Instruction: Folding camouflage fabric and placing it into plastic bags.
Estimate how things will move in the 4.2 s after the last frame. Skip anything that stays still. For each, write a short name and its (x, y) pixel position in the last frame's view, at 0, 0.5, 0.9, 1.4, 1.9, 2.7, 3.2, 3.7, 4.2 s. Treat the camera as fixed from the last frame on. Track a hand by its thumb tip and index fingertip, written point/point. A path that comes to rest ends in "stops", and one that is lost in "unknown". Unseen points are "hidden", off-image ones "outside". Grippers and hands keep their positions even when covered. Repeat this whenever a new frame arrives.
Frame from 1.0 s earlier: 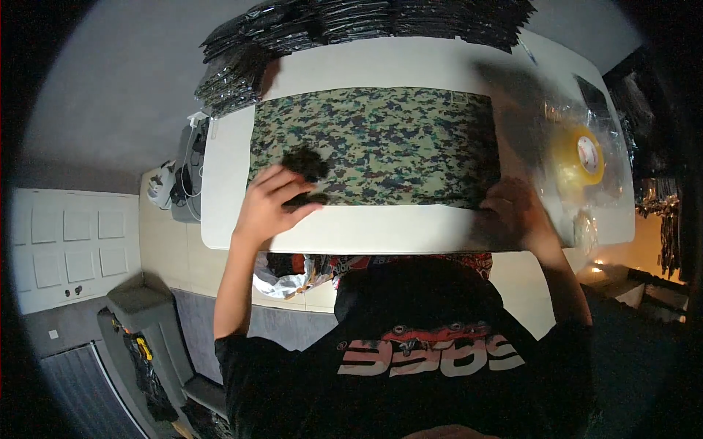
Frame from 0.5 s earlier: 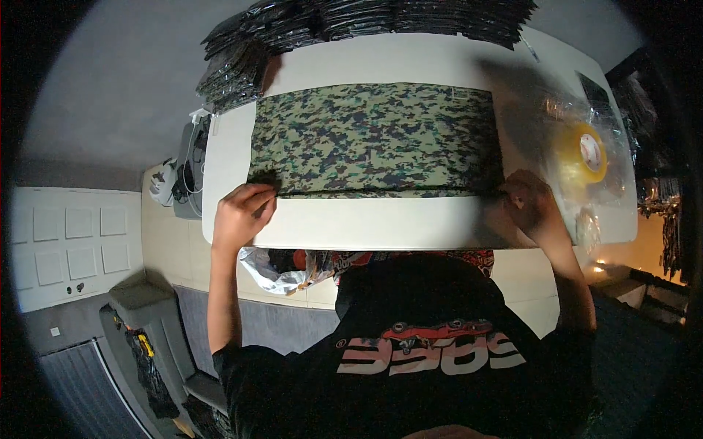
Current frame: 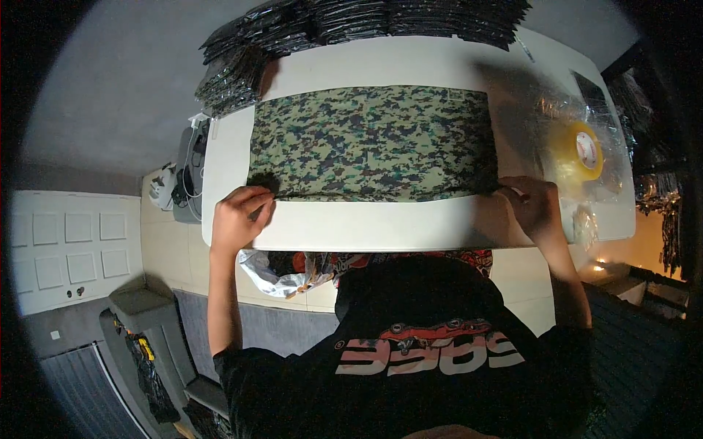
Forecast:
left hand: (267, 203)/(267, 197) (267, 205)/(271, 198) (266, 204)/(271, 196) (265, 205)/(270, 197) (262, 201)/(265, 194) (254, 203)/(260, 197) (333, 135)/(313, 101) (326, 128)/(300, 95) (331, 116)/(305, 84)
right hand: (504, 192)/(502, 184) (503, 199)/(499, 188) (499, 197)/(495, 186) (494, 196)/(490, 173) (491, 211)/(483, 192) (507, 215)/(500, 206) (413, 168)/(418, 127) (444, 163)/(461, 120) (435, 125)/(458, 88)

